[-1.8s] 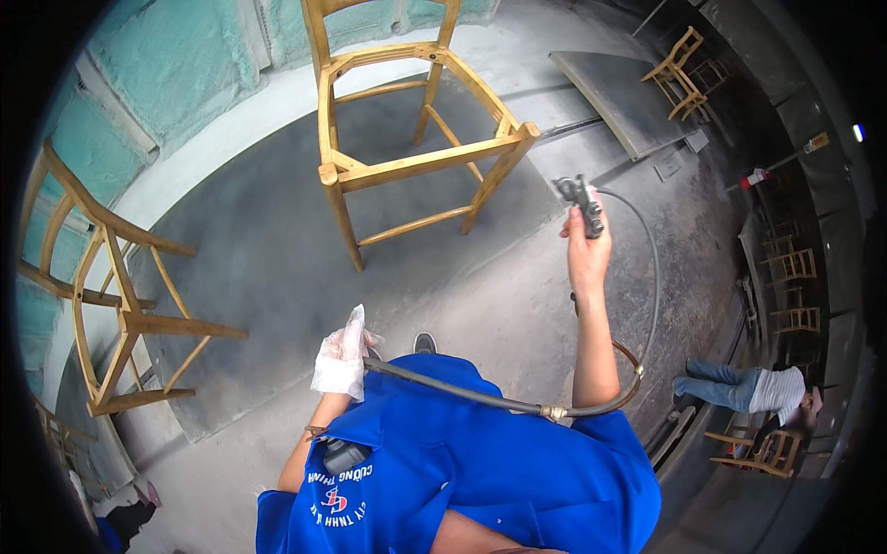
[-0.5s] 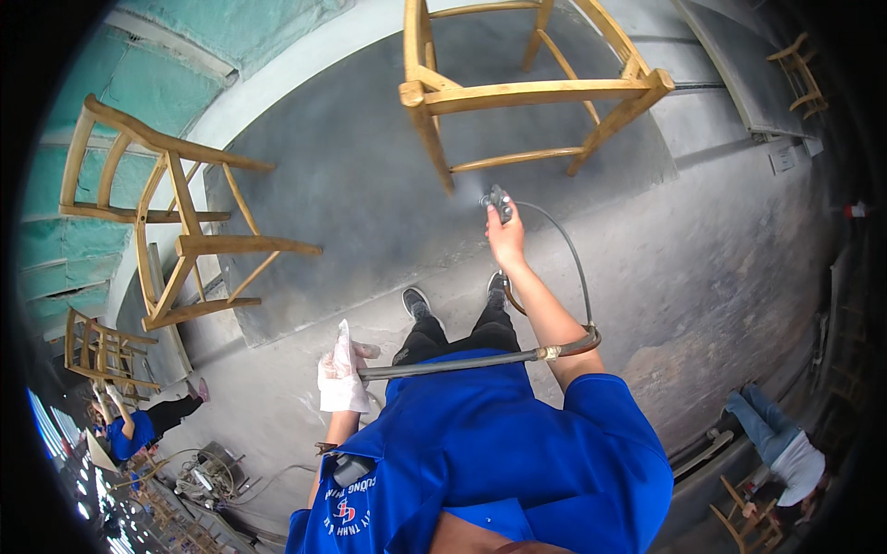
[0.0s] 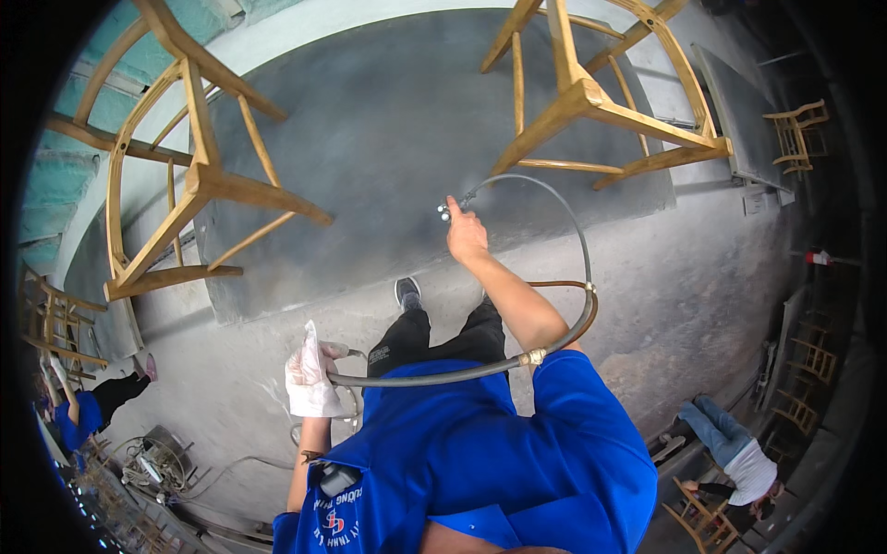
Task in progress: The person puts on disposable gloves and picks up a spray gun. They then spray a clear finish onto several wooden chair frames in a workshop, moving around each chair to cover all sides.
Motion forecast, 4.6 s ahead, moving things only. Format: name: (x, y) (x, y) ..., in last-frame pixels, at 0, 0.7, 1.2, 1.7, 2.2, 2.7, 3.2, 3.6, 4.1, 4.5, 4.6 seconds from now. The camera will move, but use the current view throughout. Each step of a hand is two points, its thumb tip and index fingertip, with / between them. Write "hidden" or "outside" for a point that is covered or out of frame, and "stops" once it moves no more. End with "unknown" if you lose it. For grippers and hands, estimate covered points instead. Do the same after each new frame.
metal spray gun: (455, 206) (545, 166) (765, 198) (742, 109) (630, 7) (607, 63) (608, 42) (637, 23) (669, 45) (596, 65) (578, 73)
grey spray hose: (531, 357) (539, 489) (702, 435) (775, 272) (734, 192) (734, 169) (739, 178) (754, 200) (772, 253) (735, 185) (712, 177)
left hand: (309, 330)/(334, 357) (358, 260)/(368, 307) (565, 244)/(544, 295) (659, 225)/(650, 261) (618, 238)/(624, 271) (636, 244)/(646, 264) (632, 247)/(645, 269) (626, 222)/(640, 254) (595, 189)/(607, 225) (550, 235)/(566, 259) (530, 247)/(555, 271)
right hand: (457, 227)/(452, 198) (544, 205)/(560, 137) (755, 201)/(765, 183) (748, 127)/(731, 89) (630, 17)/outside (615, 75)/(595, 63) (614, 56)/(600, 31) (637, 31)/(632, 11) (667, 62)/(663, 36) (599, 75)/(592, 57) (583, 82)/(575, 65)

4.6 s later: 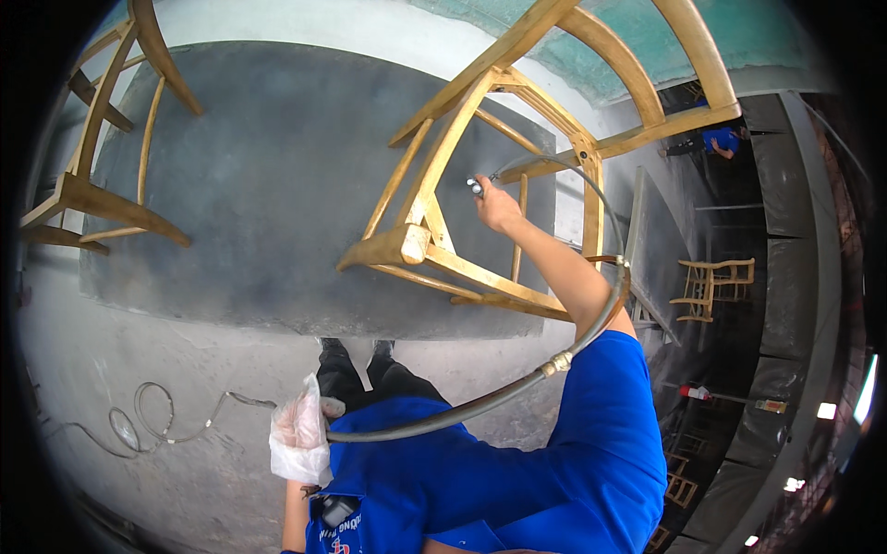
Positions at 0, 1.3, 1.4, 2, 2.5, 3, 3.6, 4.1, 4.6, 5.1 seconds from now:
metal spray gun: (477, 186) (570, 230) (597, 208) (751, 191) (805, 153) (811, 71) (807, 173) (690, 57) (681, 69) (727, 162)
grey spray hose: (557, 364) (637, 411) (635, 437) (670, 464) (652, 450) (643, 442) (623, 473) (676, 410) (638, 452) (618, 476)
left hand: (307, 383)/(332, 411) (376, 361)/(375, 403) (387, 363)/(383, 404) (451, 399)/(434, 433) (395, 398)/(398, 434) (330, 410)/(347, 437) (360, 403)/(363, 435) (344, 397)/(351, 433) (344, 392)/(354, 430) (357, 408)/(354, 442)
right hand: (477, 198)/(479, 176) (563, 242)/(566, 214) (589, 225)/(597, 196) (739, 196)/(758, 175) (800, 139)/(794, 139) unknown

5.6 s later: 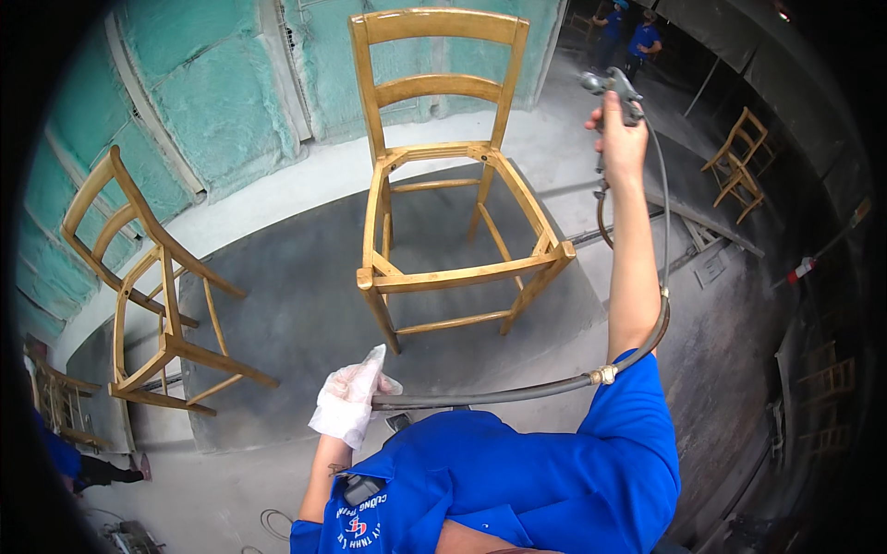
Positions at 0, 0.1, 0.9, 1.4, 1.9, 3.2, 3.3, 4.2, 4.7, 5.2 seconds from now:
metal spray gun: (614, 94) (629, 122) (550, 249) (569, 338) (481, 307) (437, 349) (424, 354) (247, 106) (305, 215) (314, 277)
grey spray hose: (603, 375) (608, 373) (564, 360) (563, 418) (515, 434) (500, 478) (494, 482) (284, 433) (288, 435) (298, 440)
left hand: (382, 349)/(387, 389) (409, 355)/(410, 395) (442, 374)/(439, 404) (433, 378)/(430, 406) (378, 397)/(379, 426) (345, 432)/(346, 456) (335, 431)/(338, 456) (185, 434)/(201, 457) (180, 450)/(199, 470) (191, 470)/(213, 489)
right hand: (607, 94)/(602, 101) (625, 121)/(616, 127) (544, 244)/(541, 249) (577, 328)/(566, 335) (484, 298)/(473, 302) (436, 356)/(443, 337) (423, 364)/(429, 343) (266, 118)/(242, 96) (312, 227)/(309, 213) (321, 289)/(317, 272)

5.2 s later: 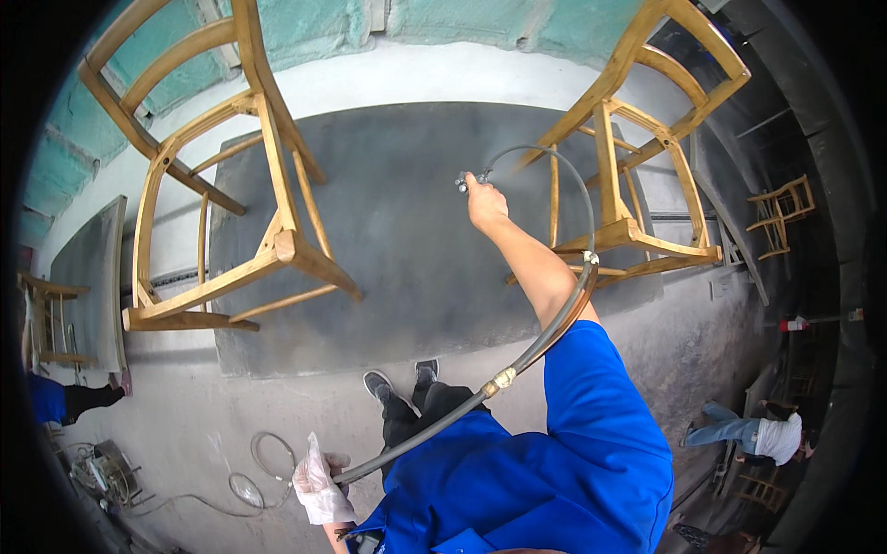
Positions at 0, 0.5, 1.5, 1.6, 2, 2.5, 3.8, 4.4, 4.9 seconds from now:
metal spray gun: (468, 181) (478, 218) (528, 295) (570, 313) (586, 367) (563, 363) (586, 308) (453, 389) (469, 373)
grey spray hose: (499, 382) (515, 444) (572, 471) (579, 474) (592, 479) hidden hidden (519, 463) (398, 504)
wooden chair frame: (215, 201) (215, 201) (230, 177) (292, 176) (313, 172) (292, 174) (135, 324) (165, 222) (288, 104)
left hand: (303, 443)/(337, 463) (315, 420)/(330, 438) (301, 325)/(253, 296) (369, 363)/(354, 303) (146, 174)/(170, 170) (236, 86)/(279, 88) (100, 288)/(132, 205) (139, 32)/(196, 22) (240, 264)/(244, 279)
right hand: (475, 197)/(471, 176) (469, 226)/(476, 219) (524, 300)/(547, 272) (566, 319)/(571, 305) (584, 371)/(582, 363) (556, 373)/(575, 356) (605, 319)/(602, 309) (450, 393)/(444, 405) (479, 377)/(455, 379)

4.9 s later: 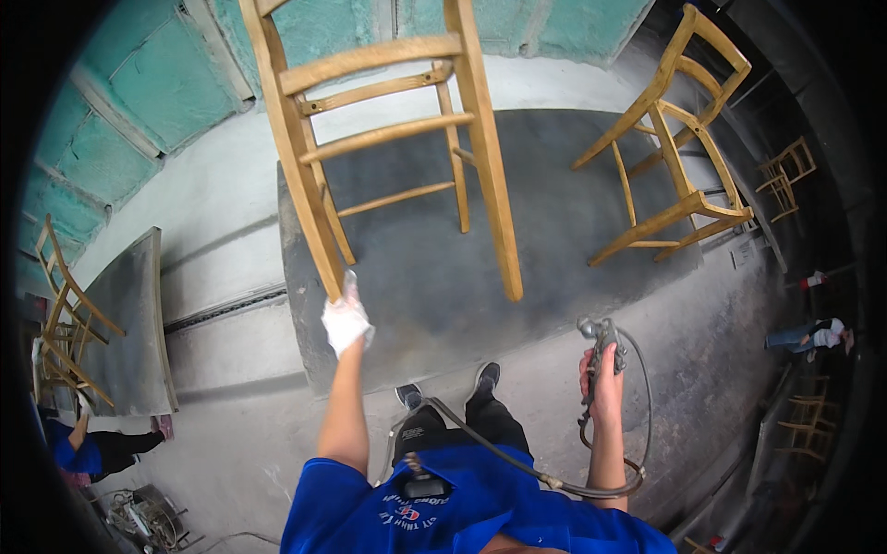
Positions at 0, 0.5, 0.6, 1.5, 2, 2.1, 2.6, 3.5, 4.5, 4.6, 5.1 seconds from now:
metal spray gun: (603, 343) (577, 238) (572, 229) (547, 134) (519, 123) (521, 137) (521, 261) (389, 226) (364, 163) (357, 160) (416, 155)
grey spray hose: (554, 482) (563, 373) (571, 362) (568, 278) (509, 272) (505, 276) (491, 370) (386, 369) (377, 338) stops
wooden chair frame: (388, 118) (376, 105) (379, 100) (341, 100) (332, 104) (331, 105) (354, 119) (367, 126) (342, 111) (346, 102) (349, 96)
left hand: (350, 277)/(346, 296) (328, 268)/(324, 265) (320, 271)/(316, 269) (315, 294)/(319, 300) (320, 297)/(325, 315) (319, 298)/(325, 316) (324, 297)/(329, 310) (337, 287)/(337, 298) (348, 297)/(347, 310) (348, 300)/(346, 310) (351, 293)/(345, 306)
right hand: (615, 342)/(589, 353) (593, 246)/(561, 252) (587, 234)/(554, 242) (559, 140)/(528, 152) (522, 119)/(502, 139) (522, 131)/(505, 152) (523, 257)/(508, 276) (395, 223)/(373, 243) (360, 163)/(351, 186) (351, 159)/(350, 176) (410, 156)/(399, 169)

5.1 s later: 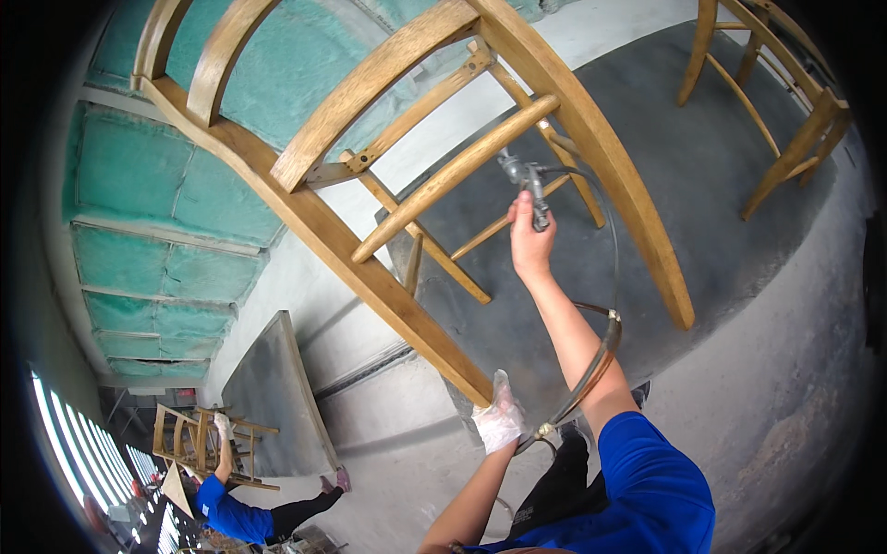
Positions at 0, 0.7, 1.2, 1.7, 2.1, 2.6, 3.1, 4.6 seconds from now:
metal spray gun: (528, 186) (510, 253) (588, 286) (608, 368) (619, 285) (604, 220) (612, 91) (735, 430)
grey spray hose: (546, 429) (548, 464) (569, 446) (580, 544) (595, 542) (617, 537) outside outside
wooden chair frame: (409, 138) (410, 142) (422, 148) (444, 138) (442, 110) (449, 96) (472, 113) (548, 167)
left hand: (507, 375)/(504, 390) (500, 379)/(500, 386) (503, 375)/(501, 384) (513, 366)/(517, 378) (519, 361)/(526, 373) (533, 359)/(538, 374) (552, 370)/(553, 382) (589, 391)/(583, 397)
right hand: (521, 192)/(514, 211) (515, 252)/(500, 277) (580, 289)/(583, 306) (603, 383)/(596, 392) (611, 308)/(609, 325) (614, 240)/(593, 268) (619, 118)/(583, 177) (736, 427)/(706, 444)

